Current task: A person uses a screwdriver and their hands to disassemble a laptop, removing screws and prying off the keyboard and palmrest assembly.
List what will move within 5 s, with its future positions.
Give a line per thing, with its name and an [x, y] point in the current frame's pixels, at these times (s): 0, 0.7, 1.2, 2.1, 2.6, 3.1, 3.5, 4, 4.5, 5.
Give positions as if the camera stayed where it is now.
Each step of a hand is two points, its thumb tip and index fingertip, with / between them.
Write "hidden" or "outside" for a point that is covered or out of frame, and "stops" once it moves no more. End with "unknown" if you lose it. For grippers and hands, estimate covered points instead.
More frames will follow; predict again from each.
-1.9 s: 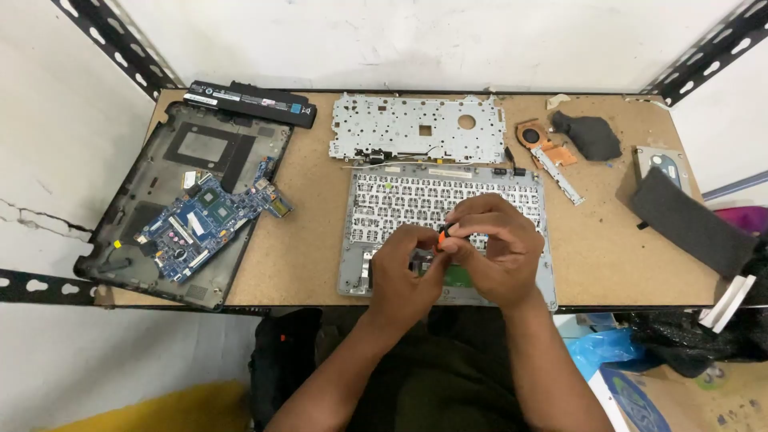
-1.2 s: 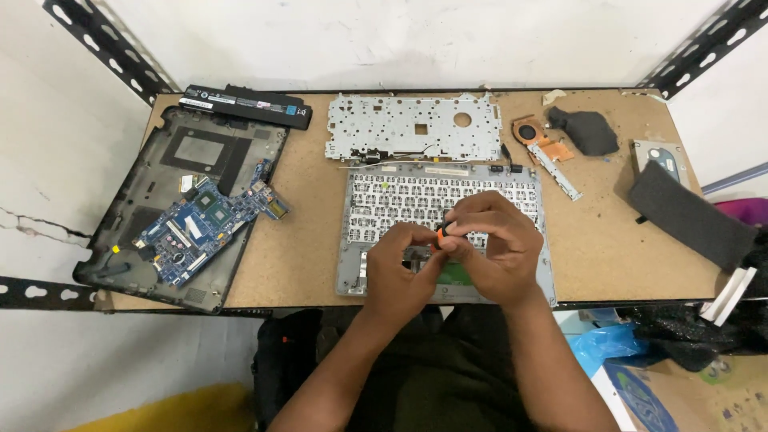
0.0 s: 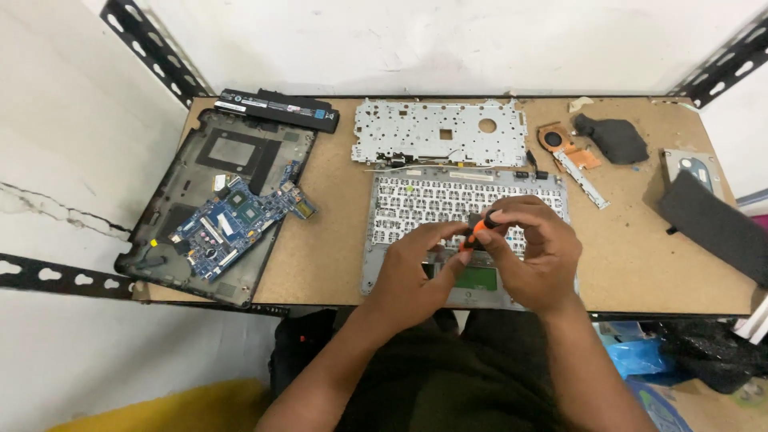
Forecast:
orange and black screwdriver: [474, 233] [265, 111] [256, 109] [380, 141] [416, 151] [423, 158] [424, 157] [424, 159] [424, 171] [412, 181]
left hand: [466, 254]/[469, 223] [291, 127]/[289, 117] [272, 124]/[276, 116] [395, 146]/[398, 140] [432, 158]/[435, 152] [436, 159]/[441, 153] [437, 158]/[441, 153] [444, 164]/[449, 155] [448, 174]/[450, 162] [432, 182]/[434, 173]
right hand: [478, 233]/[494, 221] [520, 130]/[526, 101] [532, 130]/[535, 114] [481, 179]/[483, 165] [475, 182]/[478, 176] [484, 176]/[482, 178] [486, 180]/[488, 179] [493, 176]/[496, 175] [493, 175]/[495, 175] [476, 188]/[481, 184]

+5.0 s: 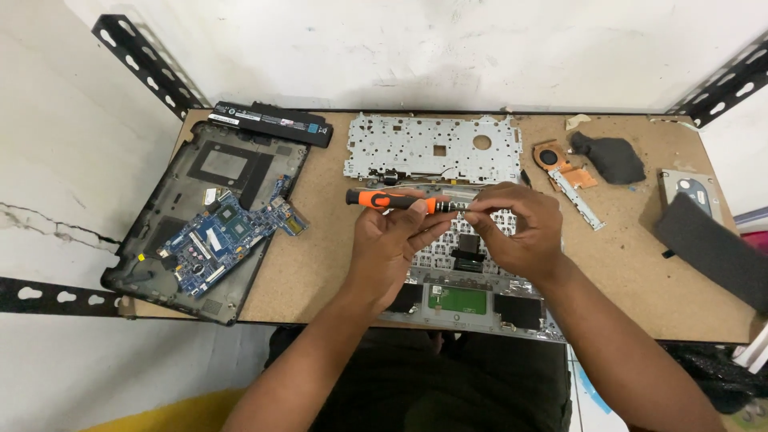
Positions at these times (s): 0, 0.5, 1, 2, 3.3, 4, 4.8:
orange and black screwdriver: [401, 203] [399, 207] [400, 212] [392, 238] [419, 257] [434, 256] [432, 252]
left hand: [421, 205]/[424, 194] [417, 208]/[420, 200] [411, 211]/[416, 206] [415, 252]/[418, 243] [433, 269]/[433, 265] stops
right hand: [466, 211]/[471, 208] [460, 217]/[463, 213] [453, 224]/[459, 216] [461, 224]/[457, 211] [429, 267]/[413, 233] [433, 254]/[438, 250] [436, 252]/[442, 248]

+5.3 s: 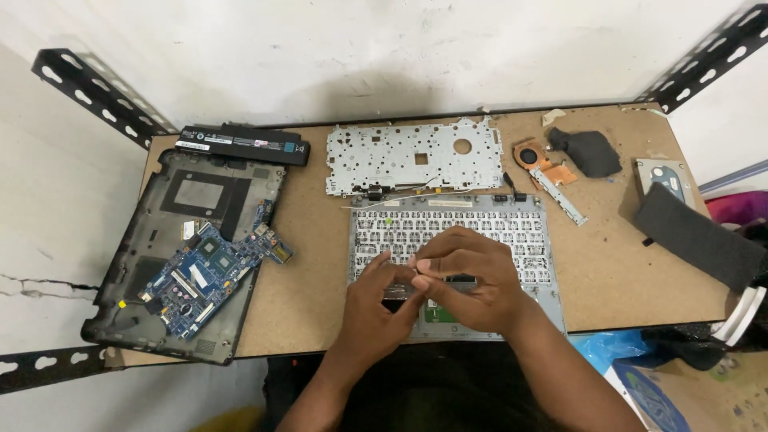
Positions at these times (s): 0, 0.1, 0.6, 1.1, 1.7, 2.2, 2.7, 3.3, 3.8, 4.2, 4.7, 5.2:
orange and black screwdriver: [416, 274] [419, 271] [417, 279] [420, 277] [420, 274] [420, 277] [423, 278] [427, 281] stops
left hand: [427, 289]/[422, 281] [424, 287]/[430, 274] [429, 290]/[435, 273] [430, 290]/[422, 281] [432, 292]/[427, 282] [433, 290]/[430, 281] [435, 293]/[419, 287] [441, 285]/[426, 282] [440, 287]/[427, 281] [446, 292]/[437, 278] [445, 297]/[445, 277] [434, 290]/[435, 278]
right hand: [418, 278]/[420, 273] [424, 277]/[424, 269] [421, 287]/[424, 280] [423, 287]/[421, 279] [423, 285]/[423, 275] [424, 287]/[422, 280] [427, 288]/[427, 283] [432, 287]/[432, 282] [429, 290]/[430, 283] [430, 288]/[430, 282] [436, 282]/[436, 274] [427, 287]/[434, 282]

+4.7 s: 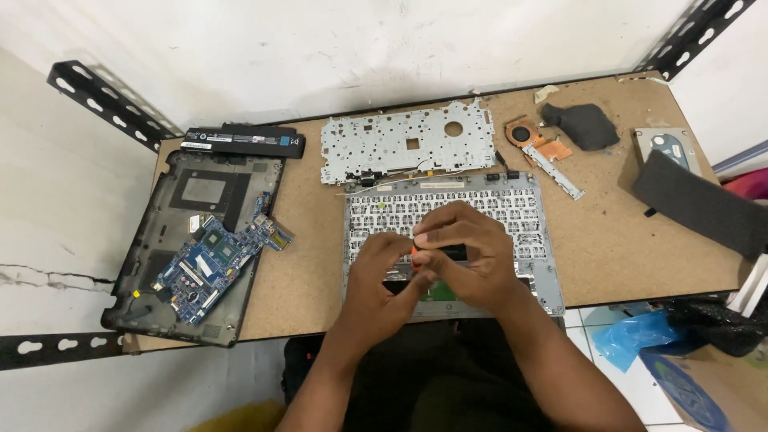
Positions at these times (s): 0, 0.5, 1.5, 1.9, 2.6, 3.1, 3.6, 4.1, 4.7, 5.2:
orange and black screwdriver: [415, 253] [412, 256] [406, 262] [409, 262] [371, 240] [333, 232] [298, 218] [312, 214] [325, 220] [328, 219]
narrow silver metal bracket: [553, 173] [553, 173] [553, 173] [553, 173] [553, 173] [553, 173] [553, 173] [548, 167] [484, 253] [445, 300]
left hand: [429, 269]/[429, 249] [418, 262]/[419, 251] [419, 266]/[415, 265] [423, 266]/[423, 263] [395, 250]/[398, 241] [358, 240]/[360, 226] [312, 232]/[327, 216] [325, 231]/[340, 220] [333, 237]/[347, 216] [336, 237]/[346, 213]
right hand: [415, 252]/[415, 243] [407, 257]/[414, 252] [402, 266]/[404, 256] [409, 268]/[409, 257] [517, 236]/[515, 212] [486, 248]/[479, 234] [520, 209]/[515, 198] [550, 178]/[555, 168] [492, 269]/[480, 257] [457, 305]/[453, 308]

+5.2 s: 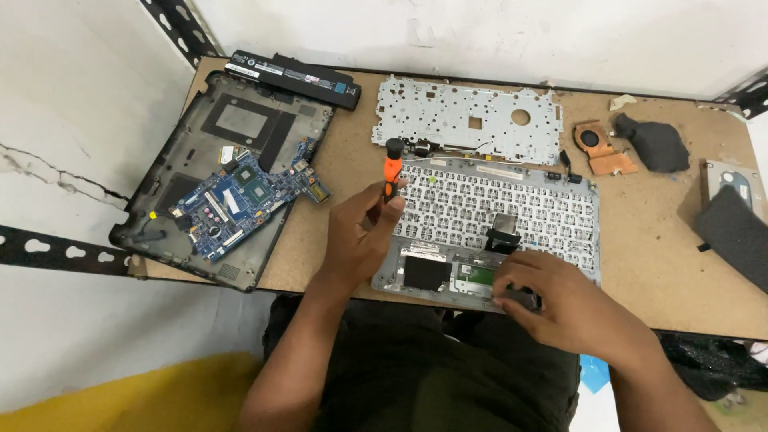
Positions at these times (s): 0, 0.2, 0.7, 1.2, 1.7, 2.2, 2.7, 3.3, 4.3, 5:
orange and black screwdriver: [391, 181] [391, 182] [393, 180] [392, 180] [394, 180] [395, 181] [396, 180] [394, 181] [284, 89] [338, 107]
left hand: [399, 202]/[408, 179] [401, 203]/[410, 182] [402, 200]/[412, 186] [404, 201]/[413, 188] [407, 200]/[415, 190] [408, 201]/[414, 191] [409, 203]/[413, 191] [408, 202]/[412, 190] [305, 106]/[305, 108] [374, 124]/[374, 111]
right hand: [500, 301]/[495, 302] [501, 302]/[497, 304] [501, 308]/[501, 312] [493, 313]/[486, 308] [499, 318]/[494, 301] [524, 324]/[517, 300] [498, 323]/[494, 310] [502, 318]/[500, 304] [576, 267]/[570, 263] [568, 273]/[569, 262]

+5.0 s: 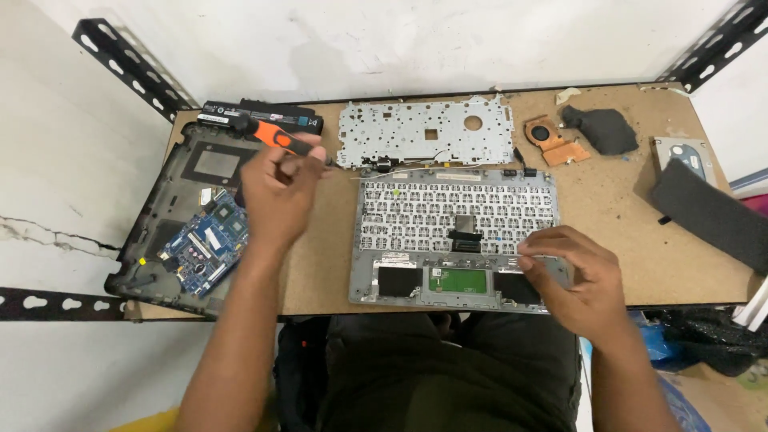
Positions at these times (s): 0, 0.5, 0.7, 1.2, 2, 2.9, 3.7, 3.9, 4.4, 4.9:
orange and black screwdriver: [287, 142] [399, 220] [401, 225] [398, 229] [399, 241] [398, 245] [401, 253] [402, 254] [407, 261] [413, 271]
left hand: [322, 152]/[320, 140] [423, 226]/[432, 220] [422, 230]/[431, 223] [419, 235]/[428, 226] [424, 248]/[431, 240] [425, 252]/[432, 244] [432, 259]/[433, 250] [431, 259]/[434, 253] [438, 267]/[443, 260] [445, 280]/[452, 268]
right hand: [521, 261]/[518, 251] [467, 266]/[476, 231] [465, 262]/[473, 240] [474, 258]/[479, 253] [470, 264]/[479, 262] [470, 267]/[472, 261] [471, 266]/[471, 264] [472, 266]/[473, 264] [478, 273]/[479, 274] [482, 280]/[484, 280]

